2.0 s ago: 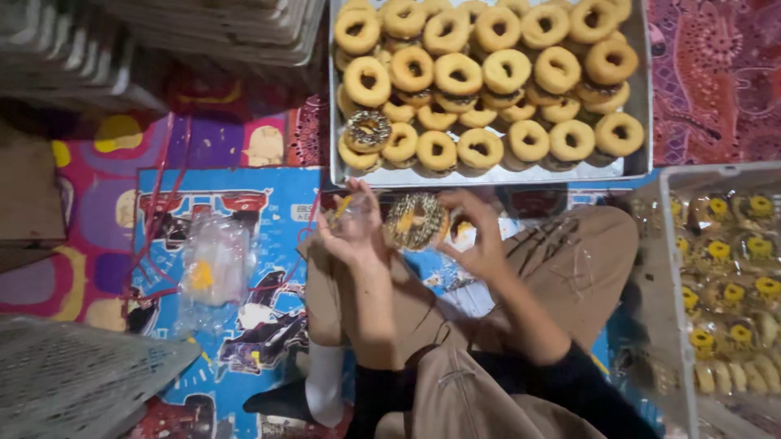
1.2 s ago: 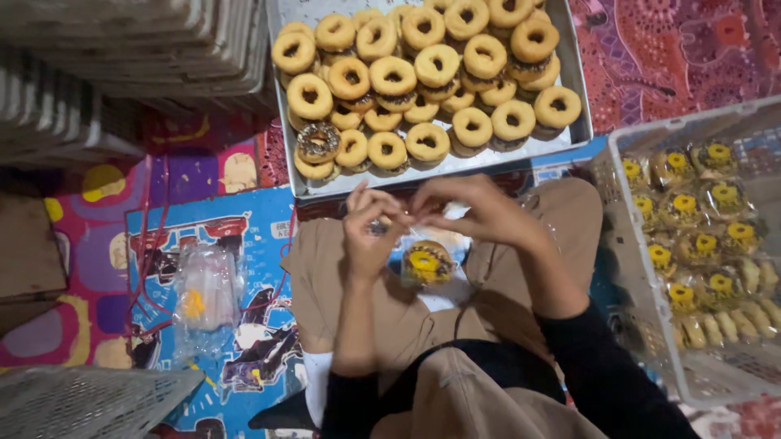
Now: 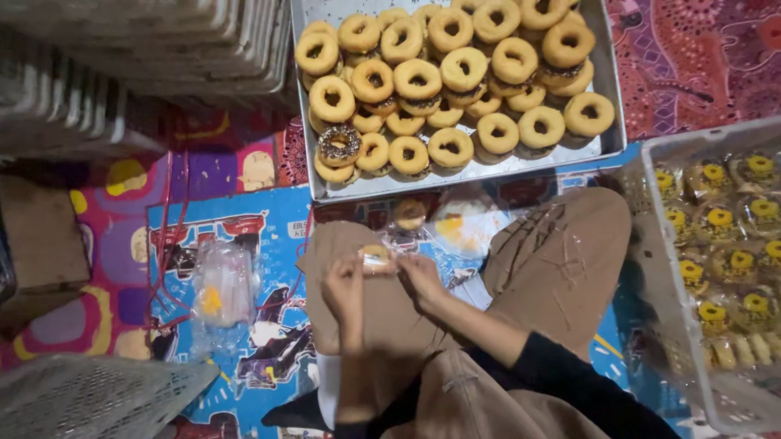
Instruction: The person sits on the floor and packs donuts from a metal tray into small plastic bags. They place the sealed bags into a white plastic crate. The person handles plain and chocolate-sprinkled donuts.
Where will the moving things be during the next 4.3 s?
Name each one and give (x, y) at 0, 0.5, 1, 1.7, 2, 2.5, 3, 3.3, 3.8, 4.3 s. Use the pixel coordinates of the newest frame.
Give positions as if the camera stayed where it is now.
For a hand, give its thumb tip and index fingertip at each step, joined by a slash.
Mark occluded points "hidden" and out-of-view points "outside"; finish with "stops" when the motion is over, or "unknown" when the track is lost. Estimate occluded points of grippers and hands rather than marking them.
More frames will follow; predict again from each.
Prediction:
chocolate-sprinkled donut: (376, 259) (398, 212) stops
chocolate-sprinkled donut: (339, 145) (339, 145) (339, 145) (344, 176) (376, 232) (372, 206) (477, 293) (472, 250) (389, 266) (376, 249)
clear bag with yellow logo: (376, 261) (398, 212) stops
clear bag with yellow logo: hidden (441, 224) (502, 210) (282, 248) (354, 228) (388, 216) (486, 293) (475, 259) (390, 260) (378, 252)
left hand: (360, 254)/(354, 262) (382, 212)/(371, 214) (521, 261)/(523, 248) (255, 254)/(278, 225) (329, 219)/(351, 192) (386, 211)/(394, 180) (439, 251)/(427, 242) (447, 265)/(439, 262) (363, 223)/(360, 218) (366, 268)/(360, 267)
right hand: (395, 254)/(396, 265) (453, 206)/(453, 200) (495, 249)/(498, 215) (341, 202)/(355, 156) (378, 252)/(391, 215) (425, 239)/(416, 213) (475, 243)/(465, 227) (453, 276)/(458, 262) (443, 244)/(433, 222) (396, 258)/(403, 253)

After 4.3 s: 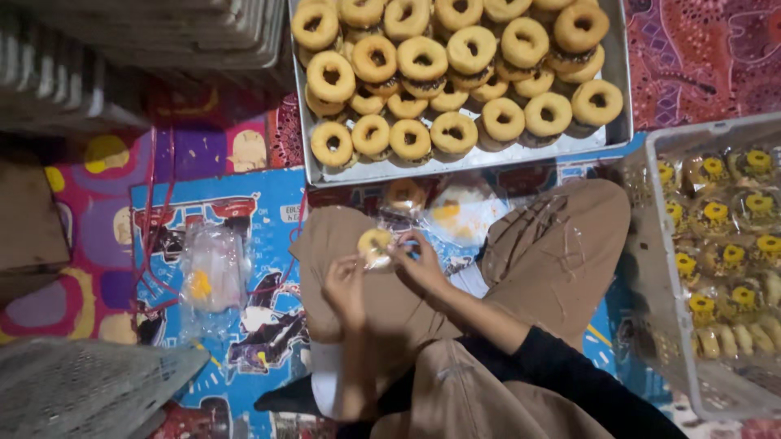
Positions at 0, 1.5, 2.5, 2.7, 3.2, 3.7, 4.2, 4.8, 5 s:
chocolate-sprinkled donut: (375, 245) hidden hidden hidden hidden (419, 207) (407, 202) (650, 328) outside
clear bag with yellow logo: (377, 248) hidden hidden hidden hidden (419, 207) (407, 202) (650, 328) outside
white crate of bagged donuts: (720, 262) (720, 262) (720, 262) (720, 262) (720, 262) (734, 259) (737, 282) stops
left hand: (363, 264)/(357, 263) outside (584, 145)/(590, 98) (455, 144)/(462, 119) (523, 165)/(526, 159) (639, 398)/(623, 390) (425, 209)/(401, 217) (573, 329)/(586, 288) (570, 317)/(579, 283)

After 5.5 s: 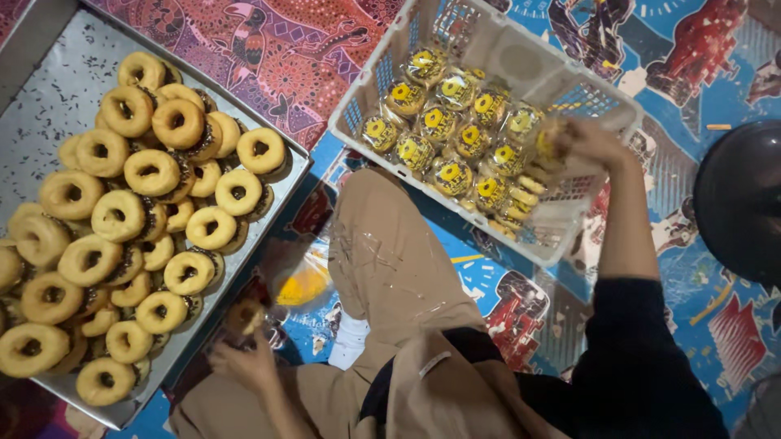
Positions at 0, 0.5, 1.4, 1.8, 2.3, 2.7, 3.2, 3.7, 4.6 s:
chocolate-sprinkled donut: (549, 143) (520, 211) (519, 222) (519, 222) hidden hidden hidden hidden hidden
golden donut with chocolate topping: (188, 272) (188, 272) (188, 272) (188, 272) (188, 272) (188, 272) (188, 272) (188, 272) (173, 280)
clear bag with yellow logo: (549, 143) (520, 211) (519, 222) (519, 222) hidden hidden hidden hidden hidden
clear bag with yellow logo: hidden hidden hidden hidden hidden hidden (269, 270) (264, 289) (193, 400)
left hand: (263, 321)/(232, 335) (273, 310)/(254, 322) (368, 288)/(376, 265) (273, 326)/(284, 308) (235, 367)/(239, 353) (286, 342)/(280, 334) (280, 294)/(255, 294) (256, 300)/(246, 291) (167, 434)/(165, 411)
right hand: (546, 148)/(548, 140) (524, 220)/(528, 195) (530, 185)/(549, 159) (540, 180)/(564, 148) (475, 159)/(481, 149) (270, 281)/(274, 267) (267, 271)/(266, 264) (292, 298)/(284, 297) (173, 312)/(126, 270)

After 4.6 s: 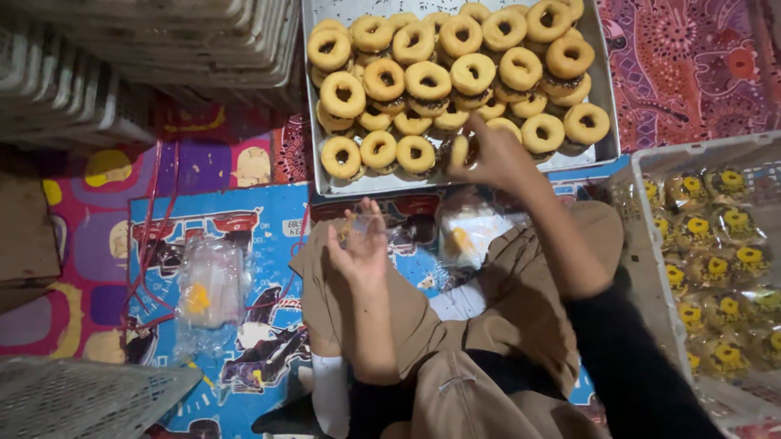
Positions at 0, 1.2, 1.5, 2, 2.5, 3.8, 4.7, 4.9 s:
golden donut with chocolate topping: (456, 154) (475, 255) (471, 290) (408, 275) (375, 256) (406, 229) stops
golden donut with chocolate topping: (493, 138) (493, 138) (493, 138) (493, 138) (493, 138) (497, 137) (405, 216) (401, 219)
clear bag with yellow logo: (360, 228) (488, 254) (481, 273) (414, 266) (376, 258) (406, 230) stops
clear bag with yellow logo: hidden hidden hidden hidden hidden (379, 226) (390, 211) (403, 220)
left hand: (331, 227)/(347, 215) (467, 272)/(461, 265) (466, 281)/(469, 269) (389, 224)/(386, 224) (361, 260)/(356, 266) (350, 216)/(359, 212) (371, 212)/(375, 174) (377, 220)/(393, 172)
right hand: (453, 172)/(462, 119) (493, 267)/(488, 252) (462, 281)/(470, 270) (443, 249)/(431, 228) (419, 235)/(419, 246) (486, 138)/(515, 124) (430, 248)/(436, 212) (437, 235)/(440, 220)

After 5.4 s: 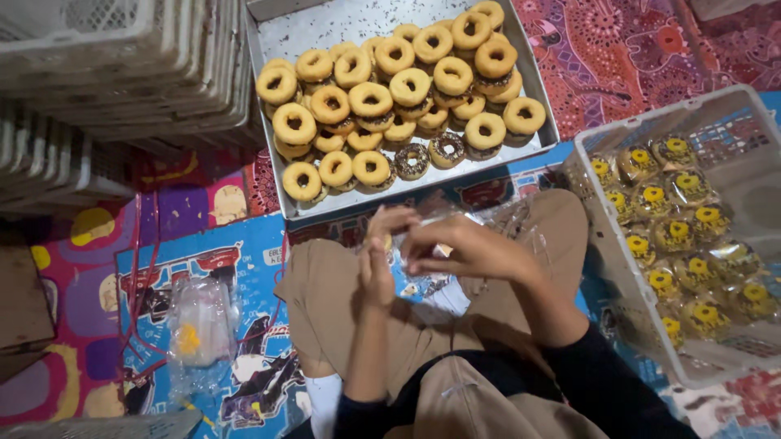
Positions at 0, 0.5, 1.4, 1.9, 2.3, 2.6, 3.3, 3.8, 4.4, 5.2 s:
golden donut with chocolate topping: (377, 239) (426, 260) (341, 275) (370, 238) (371, 238) (371, 238) (371, 238) (371, 238) (371, 238) hidden
golden donut with chocolate topping: (484, 130) (484, 130) (484, 130) (484, 130) (484, 130) (484, 130) (410, 238) (368, 219) (410, 241) (348, 253)
clear bag with yellow logo: (403, 244) (424, 254) (345, 280) (372, 243) (370, 238) (370, 238) (370, 238) (370, 238) (370, 238) hidden
clear bag with yellow logo: hidden hidden hidden (424, 232) (448, 232) (402, 220) (367, 223) (369, 225) (409, 244) (352, 254)
left hand: (387, 234)/(387, 215) (426, 264)/(417, 254) (328, 280)/(326, 285) (368, 242)/(355, 238) (444, 230)/(448, 229) (376, 215)/(386, 205) (344, 225)/(359, 205) (361, 229)/(359, 205) (404, 265)/(398, 256) (331, 250)/(329, 254)
right hand: (424, 259)/(416, 241) (435, 271)/(432, 260) (368, 278)/(365, 286) (418, 225)/(420, 219) (446, 244)/(437, 231) (427, 253)/(412, 224) (423, 255)/(442, 210) (388, 233)/(386, 220) (419, 273)/(414, 257) (366, 248)/(366, 253)

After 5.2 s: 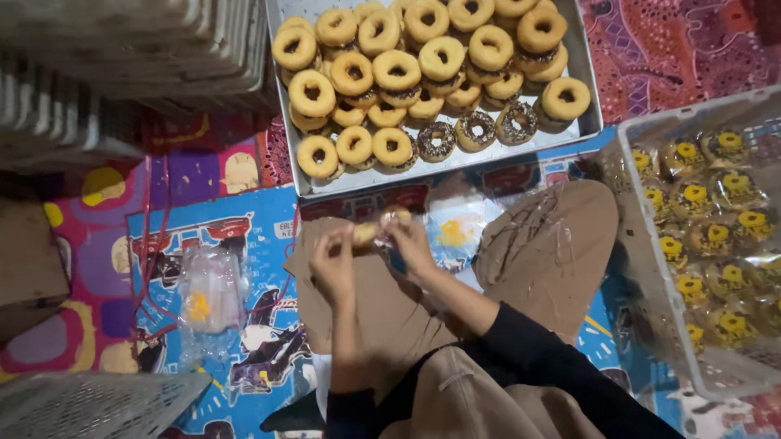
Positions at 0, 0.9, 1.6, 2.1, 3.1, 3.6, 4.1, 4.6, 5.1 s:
golden donut with chocolate topping: (366, 233) (394, 216) (394, 216) (394, 216) (394, 216) (394, 216) (394, 216) hidden hidden
golden donut with chocolate topping: (565, 99) (565, 99) (565, 99) (565, 99) (392, 192) (467, 272) (436, 238) (372, 242) (387, 216)
clear bag with yellow logo: (370, 234) (394, 216) (394, 216) (394, 216) (394, 216) (394, 216) (394, 216) hidden hidden
clear bag with yellow logo: hidden (440, 207) (503, 214) (406, 185) (384, 190) (468, 268) (444, 241) (373, 240) (385, 219)
left hand: (349, 229)/(346, 233) (437, 230)/(429, 215) (486, 215)/(489, 221) (380, 170)/(396, 166) (385, 192)/(388, 159) (459, 241)/(447, 230) (431, 262)/(429, 256) (342, 218)/(339, 223) (367, 223)/(362, 218)
right hand: (385, 227)/(384, 233) (441, 210)/(440, 194) (482, 247)/(475, 234) (505, 181)/(513, 153) (433, 219)/(430, 188) (483, 234)/(473, 217) (473, 231)/(469, 215) (386, 216)/(383, 215) (443, 204)/(454, 209)

